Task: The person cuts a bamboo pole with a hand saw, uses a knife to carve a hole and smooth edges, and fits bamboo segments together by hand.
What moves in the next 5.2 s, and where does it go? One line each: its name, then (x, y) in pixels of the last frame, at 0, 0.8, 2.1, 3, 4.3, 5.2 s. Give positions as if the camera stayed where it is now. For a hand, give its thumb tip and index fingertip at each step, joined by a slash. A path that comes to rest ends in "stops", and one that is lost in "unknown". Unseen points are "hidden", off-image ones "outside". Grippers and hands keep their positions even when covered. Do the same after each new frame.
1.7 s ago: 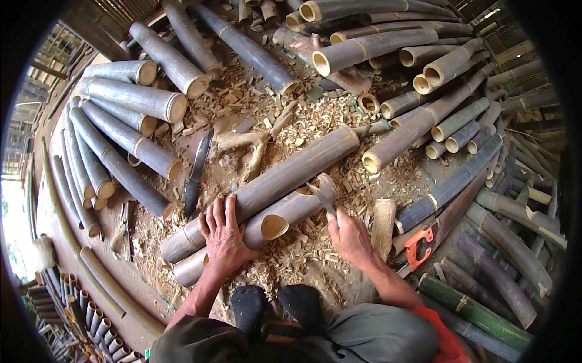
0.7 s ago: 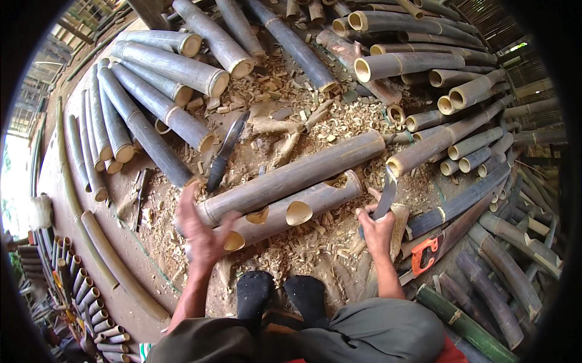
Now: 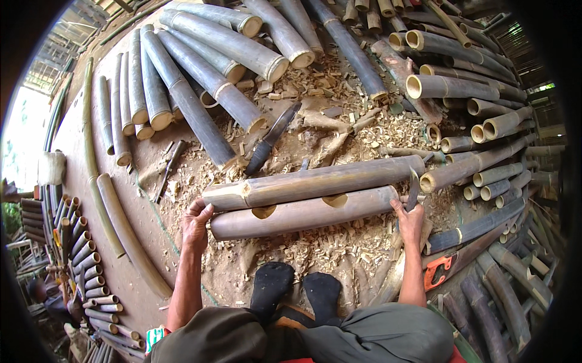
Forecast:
short bamboo tube with carved holes: (305, 214) (305, 215) (308, 213) (311, 209) (308, 212) (322, 242)
long gray-brown bamboo tube: (314, 182) (314, 182) (327, 180) (320, 184) (318, 184) (327, 175)
carving knife with wrapped wooden handle: (412, 198) (410, 199) (416, 196) (358, 218) (332, 221) (381, 239)
left hand: (210, 206)/(210, 199) (226, 226)/(203, 212) (304, 227)/(310, 169) (303, 233)/(302, 173) (300, 231)/(302, 172) (291, 254)/(285, 227)
right hand: (391, 199)/(398, 204) (391, 199)/(398, 204) (401, 195)/(408, 193) (356, 230)/(360, 222) (332, 232)/(338, 225) (361, 244)/(385, 236)

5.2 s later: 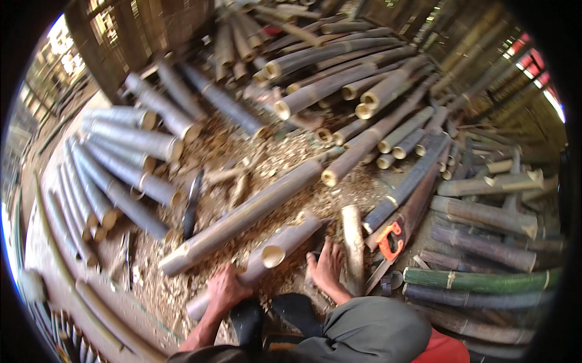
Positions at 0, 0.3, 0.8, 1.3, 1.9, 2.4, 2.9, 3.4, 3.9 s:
short bamboo tube with carved holes: (257, 265) (284, 197) (404, 157) (409, 127) stops
long gray-brown bamboo tube: (246, 214) (246, 214) (246, 214) (252, 213) (252, 226) (198, 204) (181, 214) (189, 224) (199, 228)
carving knife with wrapped wooden handle: (320, 243) (322, 255) stops
chipped wooden log block: (282, 105) (282, 105) (282, 105) (282, 105) (282, 105) (298, 103) (277, 113) (297, 193) (286, 202)
left hand: (251, 289)/(236, 270) (283, 260)/(253, 222) (247, 259)/(237, 240) (243, 245)/(228, 217) (245, 250)/(230, 227) (206, 256)/(198, 231) (195, 236)/(189, 221) (204, 246)/(194, 229) (220, 257)/(209, 237)
right hand: (309, 257)/(327, 240) (282, 291)/(286, 253) (379, 178)/(384, 177) (372, 184)/(380, 179) (350, 264)/(369, 251) (325, 126)/(336, 116) (288, 143)/(300, 136) (273, 230)/(289, 196) (318, 171)/(294, 158)

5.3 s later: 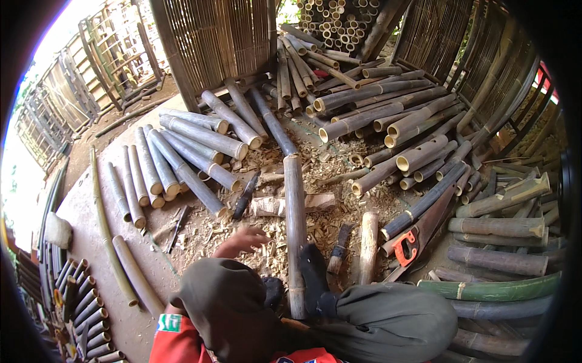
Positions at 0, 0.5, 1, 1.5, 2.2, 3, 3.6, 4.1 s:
black-handled machete: (246, 195) (246, 195) (255, 195) (251, 209) (253, 212) (266, 167) (279, 175) (282, 176)
pale frayed wooden club: (368, 248) (365, 247) (366, 246) (343, 203) (343, 203) (357, 209) (350, 176) (328, 161)
dark blue bamboo pole: (273, 122) (273, 122) (273, 122) (273, 122) (285, 106) (295, 96) stops
left hand: (269, 240)/(270, 236) (235, 188)/(230, 185) (251, 215)/(243, 209) (259, 218)/(253, 217) (266, 220)/(265, 222) (257, 174)/(252, 168) (269, 180)/(264, 170) (264, 178)/(263, 173)
right hand: (360, 287)/(378, 277) (354, 276)/(373, 266) (362, 289)/(378, 273) (319, 172)/(325, 165) (300, 147)/(306, 143) (360, 234)/(373, 219) (359, 194)/(355, 194) (339, 195)/(341, 172)

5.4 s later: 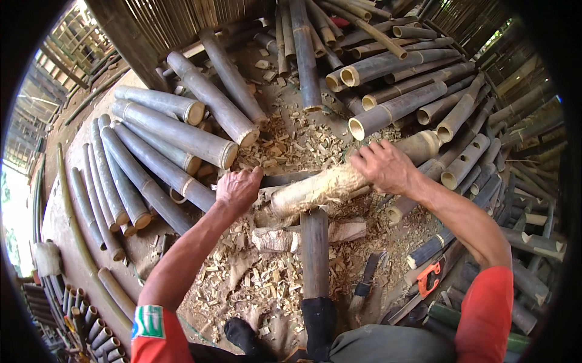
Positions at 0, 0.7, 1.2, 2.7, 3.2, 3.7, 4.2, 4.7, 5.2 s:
black-handled machete: (280, 180) (245, 163) (289, 223) (289, 221) (290, 223) (290, 222) (316, 211) (289, 262) (289, 259)
pale frayed wooden club: (350, 177) (424, 167) (400, 255) (359, 201) (376, 175) (362, 213) (420, 227) (392, 242) (346, 320)
left hand: (250, 184)/(252, 179) (239, 183)/(229, 178) (273, 230)/(258, 226) (275, 230)/(256, 224) (278, 233)/(254, 227) (278, 233)/(260, 229) (275, 213)/(272, 209) (265, 269)/(257, 262) (258, 260)/(256, 261)
right hand: (366, 176)/(356, 165) (412, 190)/(424, 160) (407, 264)/(391, 254) (380, 233)/(381, 167) (390, 200)/(397, 136) (375, 230)/(383, 170) (421, 248)/(413, 231) (390, 267)/(395, 245) (373, 271)/(368, 262)

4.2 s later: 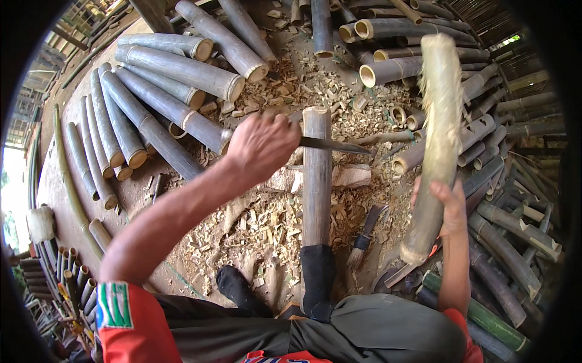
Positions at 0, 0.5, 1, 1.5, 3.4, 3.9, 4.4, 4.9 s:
black-handled machete: (323, 144) (290, 200) (290, 198) (282, 195) (289, 181) (302, 158) (293, 160) (290, 161)
pale frayed wooden club: (439, 150) (408, 171) (354, 259) (353, 206) (404, 124) (381, 147) (364, 154) (368, 116)
left hand: (279, 143)/(277, 140) (264, 208)/(256, 199) (257, 197)/(255, 199) (254, 191)/(252, 192) (279, 192)/(275, 188) (285, 160)/(262, 160) (283, 168)/(254, 165) (280, 168)/(260, 164)
right hand: (434, 186)/(425, 172) (400, 208)/(403, 189) (380, 214)/(377, 200) (381, 209)/(373, 189) (401, 189)/(415, 148) (383, 198)/(393, 156) (375, 191)/(382, 153) (379, 166)/(390, 113)

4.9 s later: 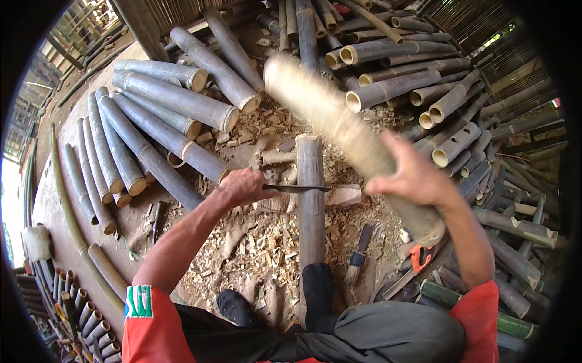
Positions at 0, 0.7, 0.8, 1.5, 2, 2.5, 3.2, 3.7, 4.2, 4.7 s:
black-handled machete: (287, 188) (299, 225) (298, 239) (289, 218) (285, 216) (289, 212) (288, 205) (283, 187) (283, 190) (288, 224)
pale frayed wooden club: (359, 143) (379, 153) (380, 159) (340, 250) (348, 219) (349, 253) (336, 269) (387, 189) (355, 204) (363, 193)
left hand: (279, 194)/(259, 191) (279, 222)/(266, 212) (278, 238)/(273, 224) (258, 216)/(253, 218) (256, 215)/(253, 215) (259, 211)/(255, 211) (270, 208)/(264, 205) (275, 194)/(250, 194) (269, 198)/(249, 196) (275, 223)/(253, 218)
right hand: (370, 189)/(379, 139) (376, 201)/(382, 157) (380, 205)/(385, 164) (375, 233)/(353, 210) (372, 221)/(358, 200) (365, 221)/(356, 214) (361, 259)/(347, 241) (382, 231)/(388, 195) (358, 235)/(368, 195) (372, 233)/(383, 187)

